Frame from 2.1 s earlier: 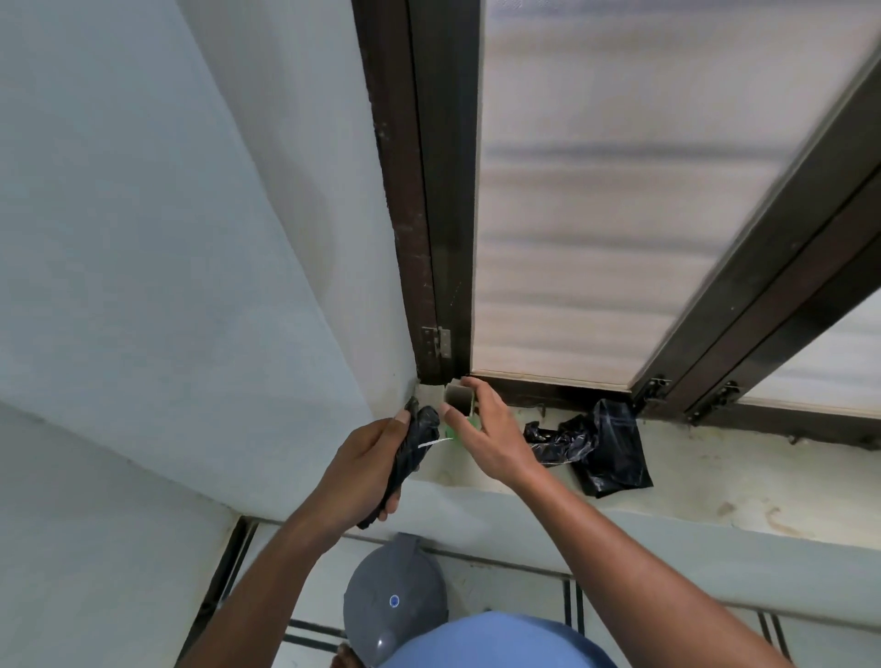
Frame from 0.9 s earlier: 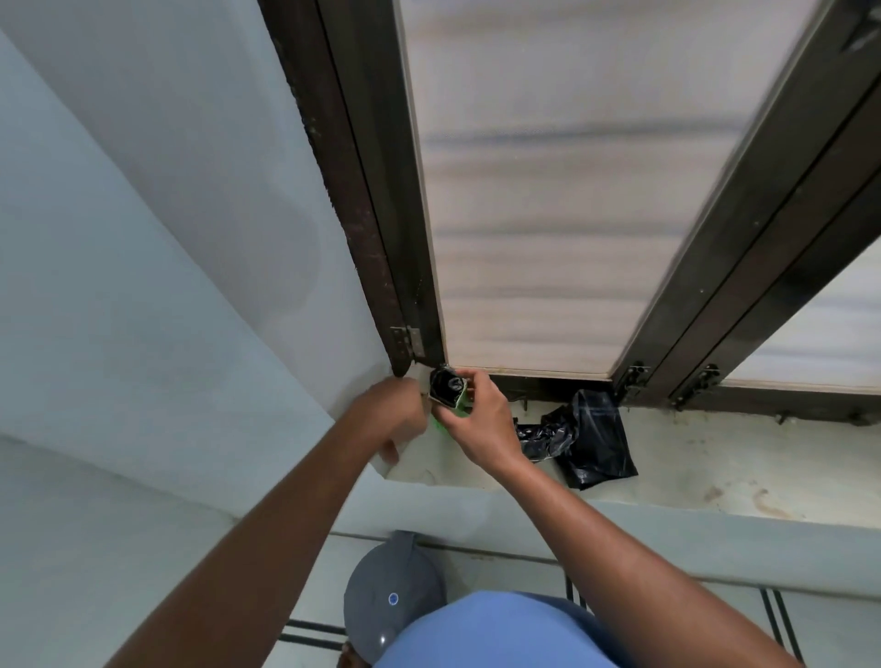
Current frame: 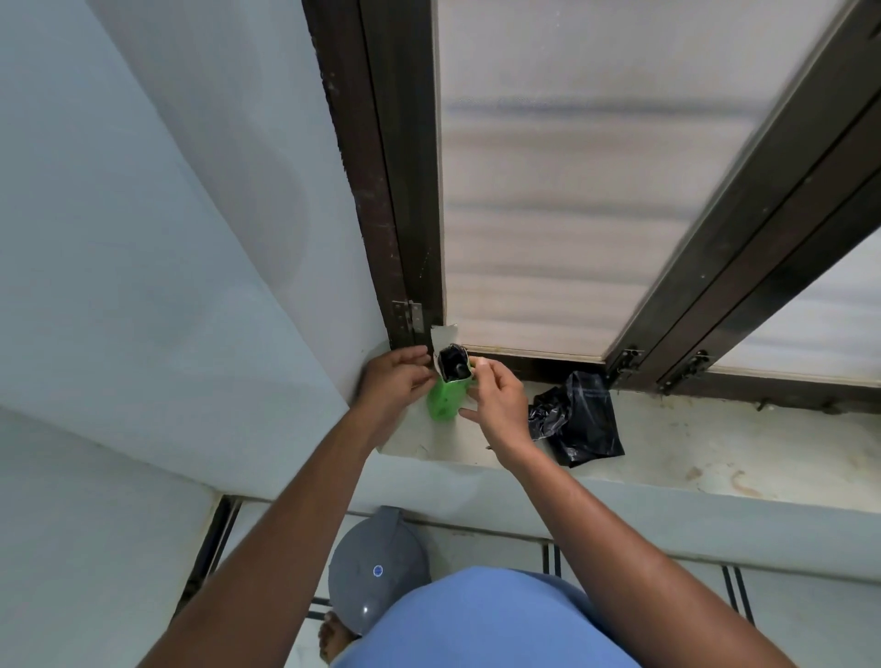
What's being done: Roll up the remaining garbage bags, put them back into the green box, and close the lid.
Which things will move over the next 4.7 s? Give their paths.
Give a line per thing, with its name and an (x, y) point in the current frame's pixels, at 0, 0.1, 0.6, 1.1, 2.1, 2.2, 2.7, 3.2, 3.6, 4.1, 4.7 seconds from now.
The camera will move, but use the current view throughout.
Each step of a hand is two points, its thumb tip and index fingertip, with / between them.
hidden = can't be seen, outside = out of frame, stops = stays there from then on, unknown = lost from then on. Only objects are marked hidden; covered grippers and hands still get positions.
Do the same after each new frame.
black garbage bag: (578, 417) (578, 417) (578, 417) (578, 417) (578, 417) (578, 417) (578, 417) (578, 417) (579, 410) (509, 423) (397, 583)
left hand: (423, 378)/(425, 356) (431, 378)/(428, 356) (434, 387)/(438, 361) (432, 389)/(437, 375) (450, 404)/(436, 396) (448, 404)/(435, 398) (456, 411)/(444, 379) (429, 398)/(409, 398) (488, 406)/(483, 429) (464, 395)/(460, 385) (369, 536)/(383, 527)
right hand: (478, 361)/(463, 364) (465, 367)/(463, 370) (456, 378)/(456, 364) (462, 382)/(451, 369) (444, 391)/(452, 372) (443, 393)/(451, 373) (445, 397)/(458, 373) (487, 394)/(479, 373) (528, 425)/(524, 407) (520, 465)/(521, 445) (416, 540)/(394, 543)

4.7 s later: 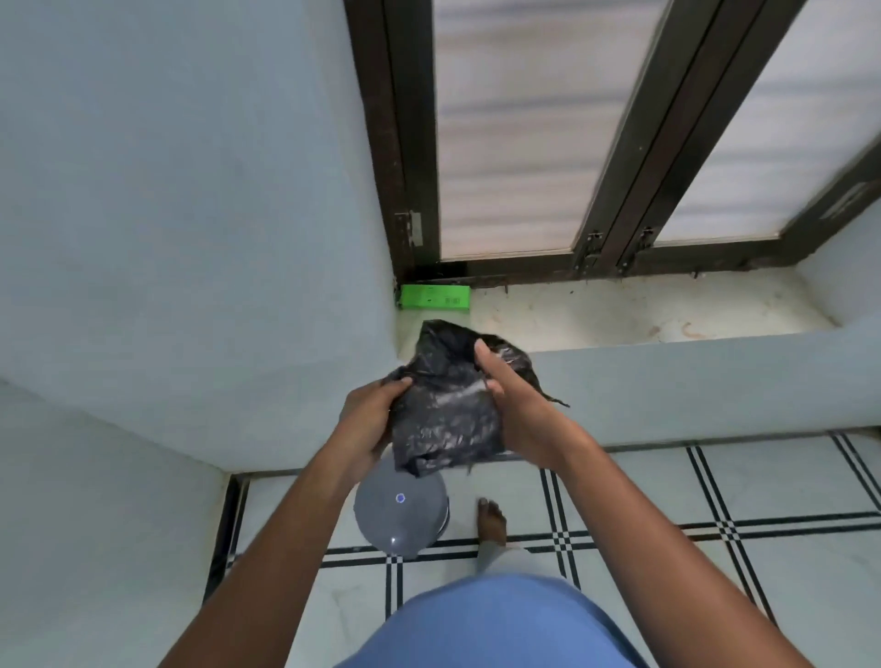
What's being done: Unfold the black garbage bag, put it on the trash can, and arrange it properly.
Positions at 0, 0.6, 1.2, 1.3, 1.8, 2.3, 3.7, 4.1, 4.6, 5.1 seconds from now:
black garbage bag: (452, 397) (383, 544) (398, 561) (394, 547) (413, 606) (416, 577) (395, 632) (454, 557) (462, 590) (423, 604)
left hand: (416, 388)/(423, 386) (342, 539)/(344, 548) (328, 492)/(344, 493) (306, 504)/(326, 493) (409, 531)/(387, 517) (285, 518)/(315, 508) (284, 556)/(297, 557) (363, 504)/(390, 508) (426, 556)/(443, 560) (408, 596)/(419, 580)
right hand: (463, 354)/(439, 384) (384, 519)/(394, 529) (435, 483)/(436, 504) (452, 470)/(460, 499) (414, 515)/(423, 525) (489, 519)/(485, 528) (501, 516)/(483, 513) (528, 480)/(494, 474) (487, 543)/(474, 554) (437, 554)/(413, 576)

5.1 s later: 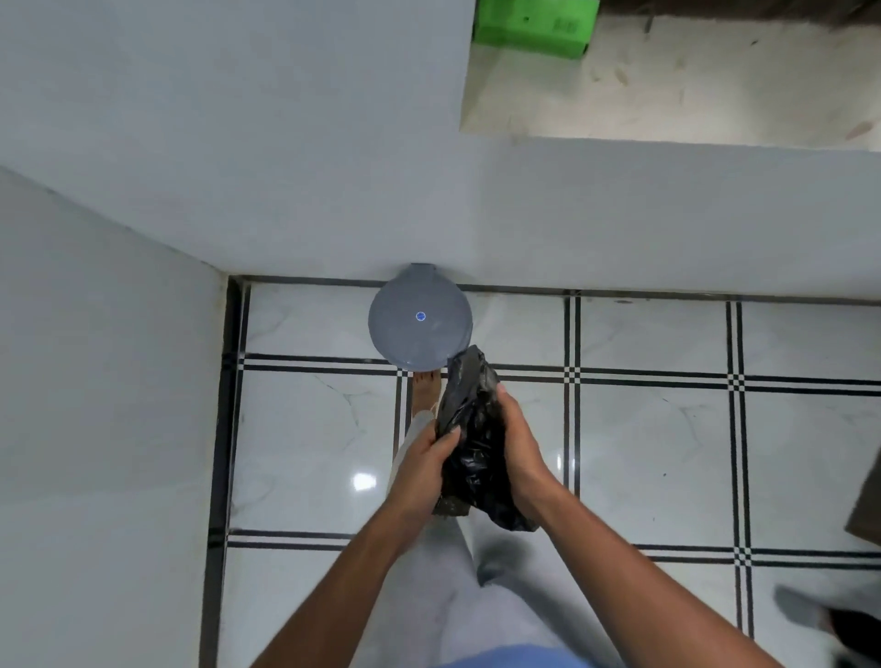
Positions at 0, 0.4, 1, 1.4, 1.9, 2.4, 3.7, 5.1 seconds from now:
black garbage bag: (476, 441) (444, 396) (424, 319) (410, 326) (405, 341) (412, 326) stops
left hand: (459, 430)/(472, 415) (434, 399)/(441, 375) (413, 327)/(410, 314) (369, 319)/(370, 320) (357, 331)/(362, 339) (354, 298)/(367, 304) (376, 366)/(379, 364) (365, 333)/(373, 344)
right hand: (493, 390)/(457, 406) (459, 359)/(437, 381) (440, 307)/(420, 312) (459, 303)/(456, 323) (472, 296)/(466, 314) (477, 282)/(471, 295) (465, 301)/(465, 318) (467, 322)/(463, 334)

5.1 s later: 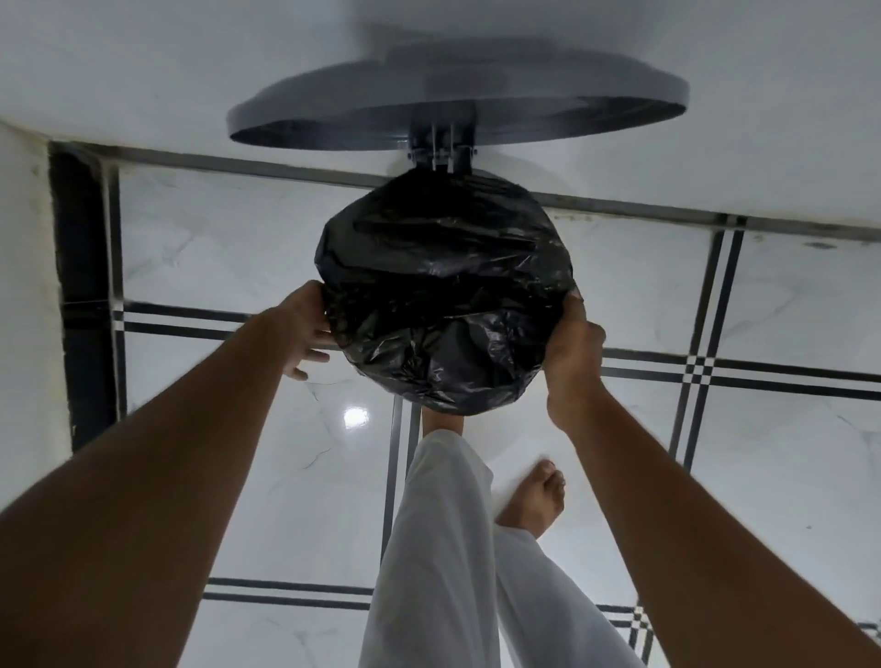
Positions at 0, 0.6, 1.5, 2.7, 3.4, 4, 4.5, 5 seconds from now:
black garbage bag: (443, 289) (445, 289) (441, 283) (435, 282) (423, 274) (434, 288) (442, 279) (450, 280)
left hand: (329, 302)/(348, 323) (377, 173)/(393, 211) (362, 170)/(366, 186) (444, 345)/(409, 306) (486, 283)/(442, 261) (467, 302)/(463, 294) (469, 310)/(458, 290) (469, 282)/(445, 266)
right hand: (571, 293)/(550, 316) (544, 172)/(520, 209) (531, 161)/(540, 162) (512, 233)/(539, 191) (522, 227)/(543, 189) (516, 226)/(540, 188) (520, 226)/(541, 186) (524, 226)/(541, 186)

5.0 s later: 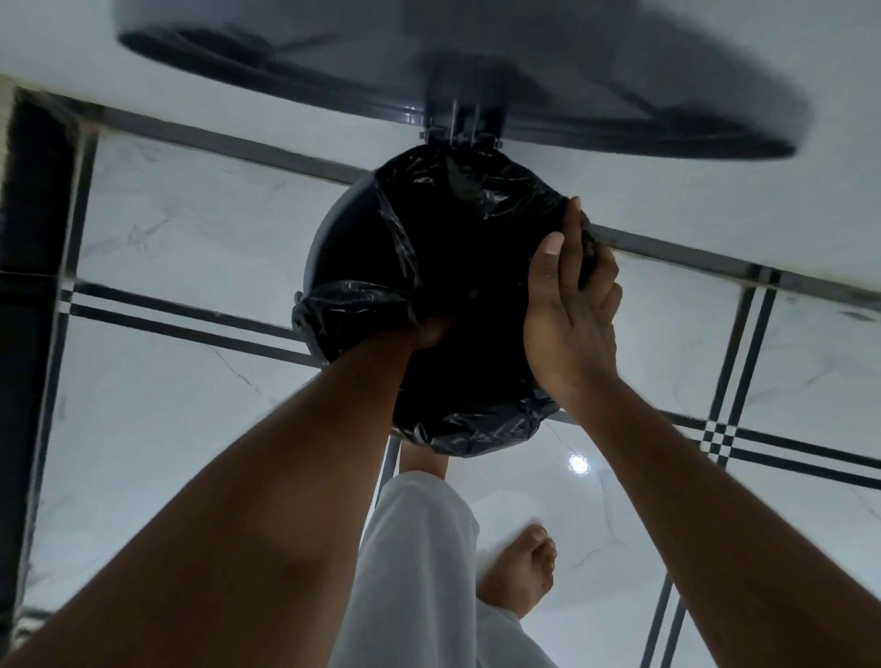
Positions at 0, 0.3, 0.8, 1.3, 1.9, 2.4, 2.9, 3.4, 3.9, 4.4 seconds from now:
black garbage bag: (454, 296) (453, 287) (431, 304) (454, 299) (452, 303) (449, 298) (450, 298) (449, 300) (473, 305) (473, 305)
grey pedal trash can lid: (465, 72) (465, 72) (465, 72) (465, 72) (465, 72) (465, 72) (465, 72) (465, 72) (465, 72) outside
left hand: (476, 304)/(449, 283) (482, 331)/(473, 318) (334, 201)/(352, 234) (302, 217)/(296, 230) (334, 366)/(354, 374) (340, 399)/(345, 387) (284, 302)/(297, 303) (357, 183)/(380, 230) (397, 236)/(405, 263) outside
right hand: (558, 236)/(581, 193) (563, 228)/(584, 193) (570, 229)/(584, 197) (636, 252)/(600, 272) (545, 405)/(540, 408) (560, 397)/(560, 400) (631, 296)/(619, 294) (603, 247)/(568, 266) (637, 268)/(612, 270) outside/(749, 45)

